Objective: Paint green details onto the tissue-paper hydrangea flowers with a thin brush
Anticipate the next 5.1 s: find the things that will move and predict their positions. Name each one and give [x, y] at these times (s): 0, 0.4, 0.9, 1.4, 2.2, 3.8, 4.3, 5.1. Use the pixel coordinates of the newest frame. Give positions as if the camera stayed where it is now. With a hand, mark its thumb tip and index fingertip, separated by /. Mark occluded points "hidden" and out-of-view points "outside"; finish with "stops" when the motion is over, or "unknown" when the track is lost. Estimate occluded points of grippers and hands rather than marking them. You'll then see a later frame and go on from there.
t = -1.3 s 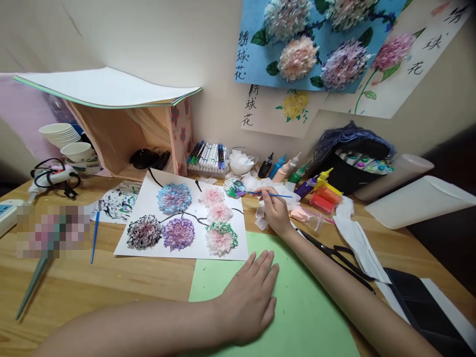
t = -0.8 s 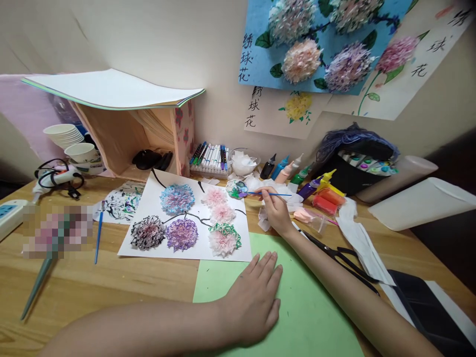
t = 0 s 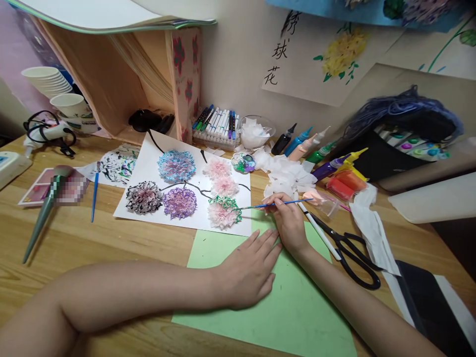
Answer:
thin blue paintbrush: [274, 204] [276, 205] [273, 207] [287, 171] [278, 198] [294, 206] [292, 204] [271, 165]
right hand: [275, 199]/[268, 205] [278, 198]/[271, 204] [274, 200]/[268, 208] [291, 165]/[279, 170] [283, 188]/[273, 196] [295, 198]/[283, 207] [296, 198]/[282, 204] [266, 162]/[258, 170]

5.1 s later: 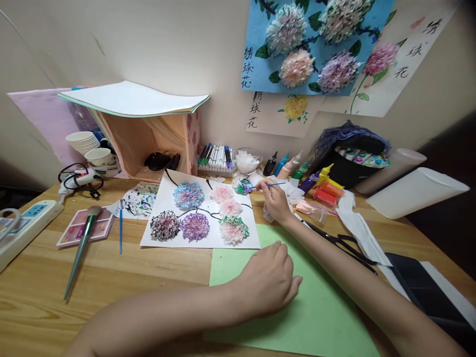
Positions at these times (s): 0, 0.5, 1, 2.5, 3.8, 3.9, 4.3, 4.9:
thin blue paintbrush: [266, 185] [261, 182] [266, 184] [286, 222] stops
left hand: [302, 279]/[287, 264] [290, 273]/[278, 248] [286, 269]/[277, 248] [285, 265]/[278, 243] stops
right hand: [262, 184]/[257, 190] [257, 181]/[254, 189] [267, 179]/[260, 186] [286, 218]/[280, 223] stops

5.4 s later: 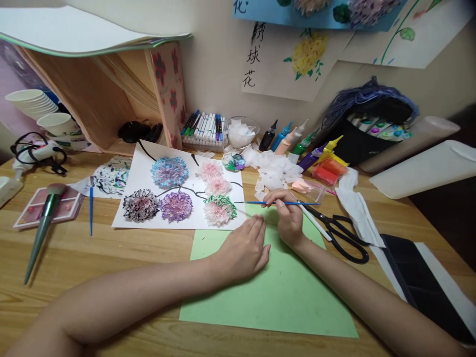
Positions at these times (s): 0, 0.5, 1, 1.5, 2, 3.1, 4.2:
thin blue paintbrush: [277, 203] [260, 161] [265, 154] [226, 180] [221, 187] stops
left hand: [270, 247]/[266, 223] [267, 247]/[266, 224] [268, 247]/[267, 224] [267, 249]/[267, 227] [268, 250]/[267, 235] stops
right hand: [277, 200]/[269, 205] [259, 159]/[254, 163] [263, 149]/[256, 154] [220, 181]/[219, 193] [213, 190]/[211, 200] stops

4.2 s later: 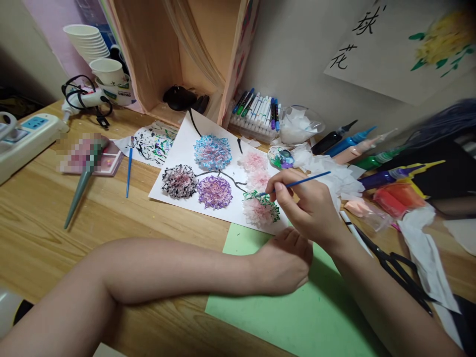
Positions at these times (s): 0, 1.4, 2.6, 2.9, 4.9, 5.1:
thin blue paintbrush: [290, 184] [283, 190] [326, 147] [317, 148] [323, 166] [309, 169]
left hand: [308, 266]/[308, 247] [307, 267]/[306, 250] [310, 265]/[313, 238] [309, 264]/[313, 238] [342, 279]/[328, 250] [328, 283]/[337, 272]
right hand: [276, 185]/[270, 195] [270, 190]/[263, 199] [319, 141]/[305, 155] [314, 142]/[301, 156] [326, 155]/[295, 177] [301, 163]/[279, 185]

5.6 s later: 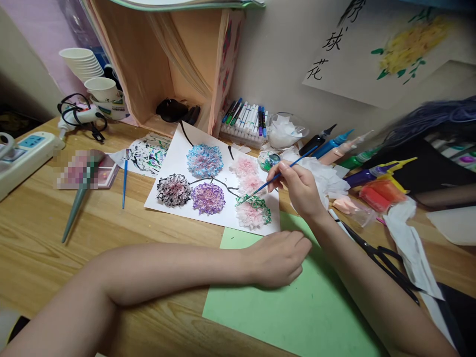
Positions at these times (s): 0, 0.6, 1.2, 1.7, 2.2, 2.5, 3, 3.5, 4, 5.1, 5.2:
thin blue paintbrush: [274, 179] [274, 178] [283, 175] [289, 172] [301, 153] [301, 155] [298, 167] [276, 186] [277, 191] [272, 197] [272, 197]
right hand: [279, 162]/[268, 181] [278, 161]/[271, 179] [285, 160]/[274, 180] [301, 154]/[283, 174] [303, 147]/[290, 161] [302, 147]/[289, 160] [311, 151]/[290, 170] [267, 184]/[259, 200] [265, 188]/[257, 203] [260, 195]/[256, 208] [260, 196]/[256, 208]

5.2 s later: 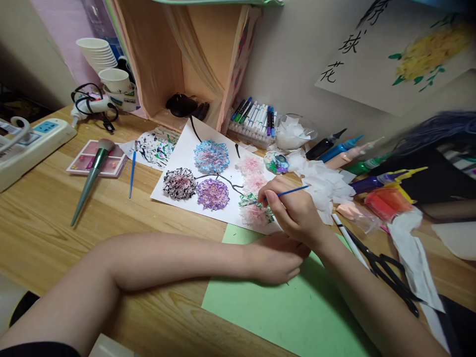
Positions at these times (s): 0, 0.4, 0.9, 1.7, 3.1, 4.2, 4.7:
thin blue paintbrush: [278, 195] [276, 196] [276, 194] [275, 193] [308, 157] [275, 188] [281, 183]
right hand: [267, 193]/[262, 205] [265, 193]/[259, 205] [266, 192]/[259, 204] [267, 191]/[260, 204] [309, 149]/[294, 161] [271, 179]/[266, 200] [278, 176]/[269, 195]

